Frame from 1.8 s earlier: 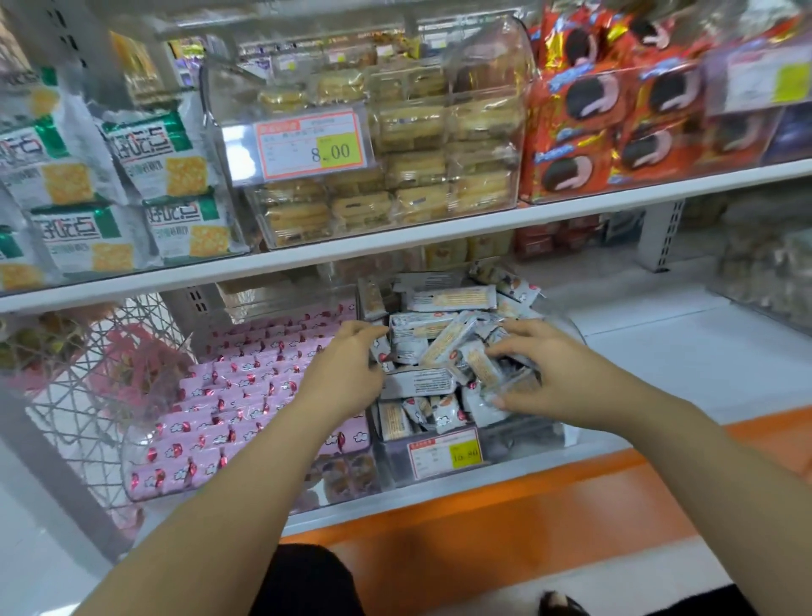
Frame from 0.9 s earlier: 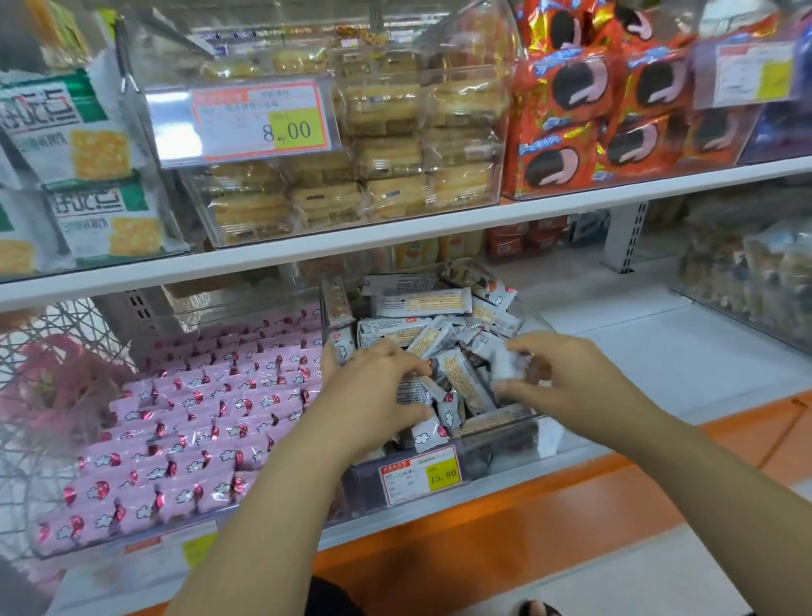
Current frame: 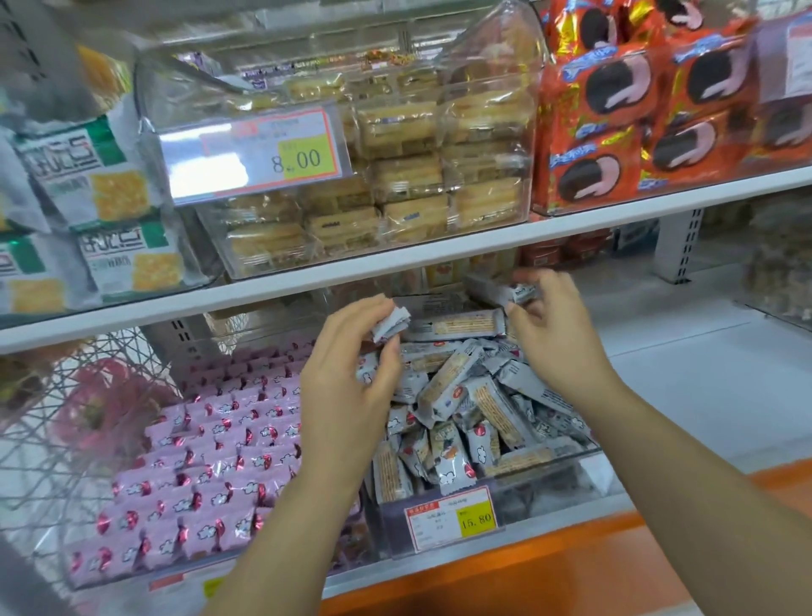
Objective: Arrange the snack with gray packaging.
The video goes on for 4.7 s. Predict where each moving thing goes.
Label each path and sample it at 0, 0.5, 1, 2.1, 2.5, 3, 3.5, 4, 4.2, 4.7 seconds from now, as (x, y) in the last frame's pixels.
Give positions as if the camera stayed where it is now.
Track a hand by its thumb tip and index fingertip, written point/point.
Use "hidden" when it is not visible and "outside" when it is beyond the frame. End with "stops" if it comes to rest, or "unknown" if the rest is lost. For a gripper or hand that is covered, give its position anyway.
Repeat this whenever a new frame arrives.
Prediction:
gray snack packet: (391, 323) (379, 335) (380, 318) stops
gray snack packet: (452, 457) (452, 457) (452, 457) (439, 445) (394, 344) (412, 319) (398, 315) (413, 320) (412, 317) (405, 310)
gray snack packet: hidden hidden (532, 340) (530, 367) (547, 303) (497, 304) (492, 307) (493, 296) stops
left hand: (392, 334)/(392, 295) (370, 350)/(389, 311) (404, 356)/(404, 325) (464, 470)/(466, 437) (393, 359)/(385, 338) (392, 347)/(394, 305) (409, 334)/(397, 300) (438, 353)/(407, 288) (438, 351)/(404, 286) (428, 413)/(441, 387)
right hand: (508, 296)/(508, 279) (508, 328)/(503, 305) (502, 341)/(496, 320) (516, 370)/(497, 354) (542, 307)/(531, 285) (493, 310)/(490, 297) (496, 332)/(494, 301) (497, 335)/(494, 304) (499, 340)/(493, 301) (485, 399)/(471, 360)

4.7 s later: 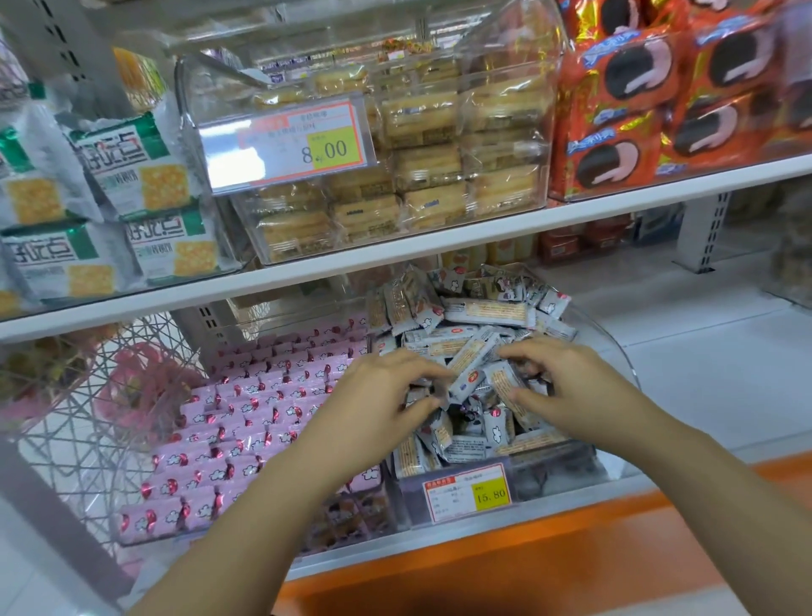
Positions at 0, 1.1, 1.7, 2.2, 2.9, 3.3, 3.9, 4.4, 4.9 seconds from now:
gray snack packet: (514, 394) (539, 351) (540, 364) stops
gray snack packet: (407, 456) (407, 456) (407, 456) (407, 456) (406, 437) (394, 410) (377, 368) (369, 357) (363, 374)
gray snack packet: hidden hidden hidden hidden hidden hidden (397, 417) (402, 418) (415, 441)
left hand: (444, 394)/(457, 370) (479, 397)/(477, 394) (444, 379)/(471, 368) (384, 402)/(403, 390) (370, 398)/(392, 383) (393, 408)/(391, 379) (382, 365)/(381, 334) (371, 352)/(366, 328) (367, 355)/(360, 337)
right hand: (500, 382)/(487, 344) (534, 400)/(527, 412) (520, 396)/(508, 388) (402, 511)/(394, 418) (412, 474)/(378, 415) (410, 433)/(391, 382) (404, 417)/(405, 397) (405, 387)/(413, 392) (416, 423)/(423, 423)

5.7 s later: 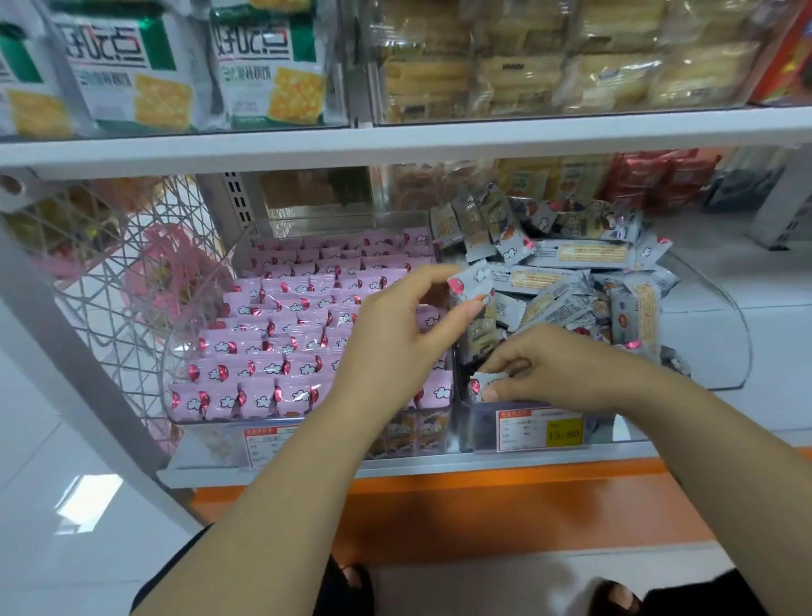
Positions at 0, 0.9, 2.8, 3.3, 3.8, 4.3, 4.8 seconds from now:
gray snack packet: (477, 307) (506, 343) hidden hidden hidden hidden hidden
gray snack packet: hidden hidden (726, 395) (709, 401) (715, 400) (713, 399) (730, 363)
left hand: (481, 302)/(475, 272) (481, 335)/(487, 320) (547, 466)/(538, 403) (556, 448)/(543, 388) (560, 440)/(543, 381) (561, 424)/(553, 371) (559, 381)/(585, 363)
right hand: (477, 393)/(467, 373) (493, 348)/(485, 319) (695, 362)/(679, 334) (676, 368)/(665, 341) (679, 364)/(670, 336) (680, 365)/(669, 335) (723, 335)/(714, 302)

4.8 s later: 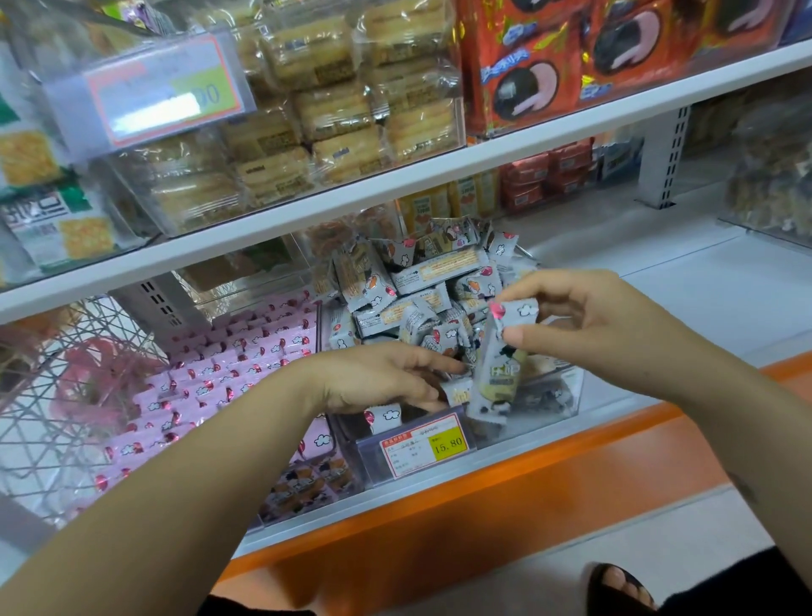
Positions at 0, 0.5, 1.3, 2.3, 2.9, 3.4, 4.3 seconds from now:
gray snack packet: (500, 361) (430, 377) (405, 409) (396, 417) (396, 417) hidden hidden
gray snack packet: hidden hidden (448, 393) (469, 355) (435, 381) (424, 400) (424, 400)
gray snack packet: hidden hidden hidden hidden hidden (490, 356) (494, 333)
left hand: (434, 398)/(463, 372) (432, 332)/(469, 362) (416, 397)/(432, 393) (411, 391)/(419, 387) (412, 397)/(419, 369) (429, 391)/(437, 380) (431, 389)/(441, 376)
right hand: (500, 334)/(487, 308) (439, 367)/(425, 340) (450, 374)/(451, 384) (473, 344)/(469, 326) (423, 385)/(412, 345) (504, 351)/(496, 342) (497, 353)/(489, 310)

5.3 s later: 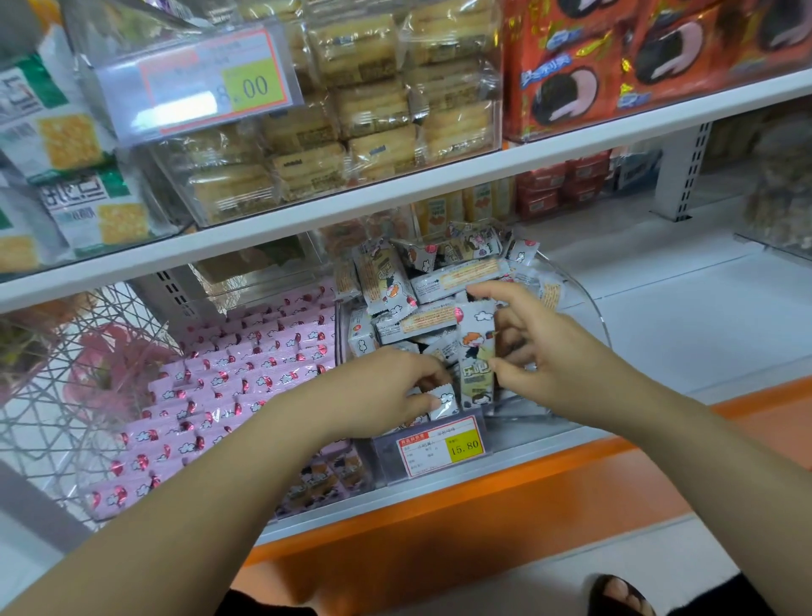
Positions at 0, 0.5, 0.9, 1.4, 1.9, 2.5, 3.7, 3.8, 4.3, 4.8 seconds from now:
gray snack packet: (476, 354) (478, 379) (471, 397) stops
gray snack packet: hidden hidden hidden (522, 380) (520, 367) (563, 302) (608, 371) (609, 371) (608, 363) (606, 334)
left hand: (448, 388)/(459, 368) (447, 389)/(460, 370) (458, 393)/(466, 363) (474, 390)/(478, 372) (468, 397)/(482, 376) (488, 356)/(505, 336) (542, 443)/(495, 397) (544, 442)/(510, 392) (536, 434)/(527, 384) (537, 414)/(535, 383)
right hand: (484, 357)/(455, 290) (473, 373)/(453, 337) (463, 390)/(455, 382) (523, 359)/(512, 343) (503, 373)/(505, 357) (567, 282)/(565, 259) (593, 341)/(585, 334) (596, 342)/(587, 333) (594, 329)/(582, 323) (604, 304)/(596, 289)

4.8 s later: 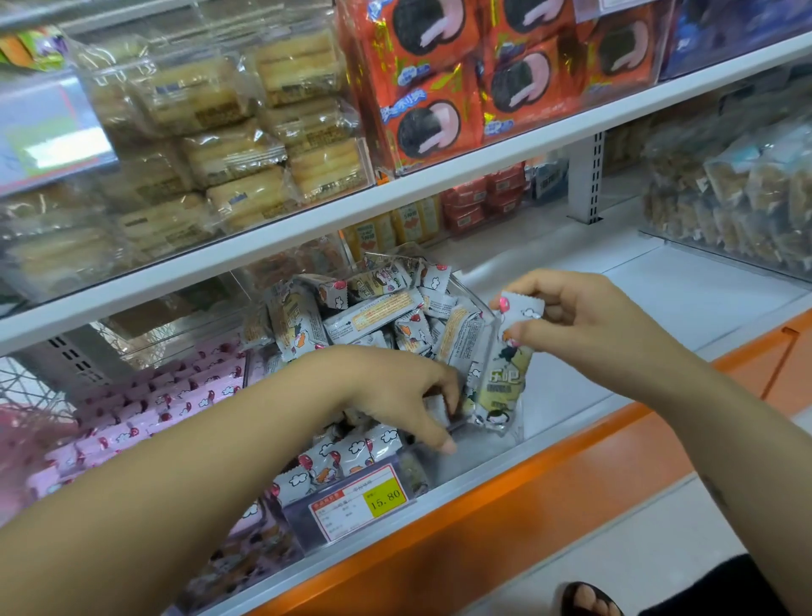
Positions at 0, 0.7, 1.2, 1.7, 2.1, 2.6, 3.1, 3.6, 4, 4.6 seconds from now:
gray snack packet: (505, 361) (474, 365) (486, 339) (485, 327) (463, 376) (450, 427) (451, 433) (453, 433) (451, 430) (446, 437)
gray snack packet: (435, 409) (402, 390) (402, 345) (450, 322) (429, 394) (423, 443) (423, 443) (426, 444) (425, 439) (421, 447)
gray snack packet: hidden hidden hidden hidden hidden hidden (337, 416) (337, 416) (337, 416) (356, 397)
left hand: (460, 447)/(460, 411) (384, 352)/(392, 358) (386, 337)/(375, 323) (438, 362)/(434, 306) (448, 390)/(428, 367) (343, 376)/(355, 378) (347, 497)/(335, 411) (350, 480)/(341, 438) (341, 512)/(345, 435) (358, 407)/(358, 381)
right hand: (503, 328)/(492, 315) (470, 340)/(455, 313) (495, 308)/(484, 291) (490, 303)/(475, 265) (453, 360)/(426, 322) (427, 418)/(406, 390) (415, 449)/(399, 392) (420, 414)/(407, 409) (418, 402)/(426, 413) (424, 413)/(420, 392)

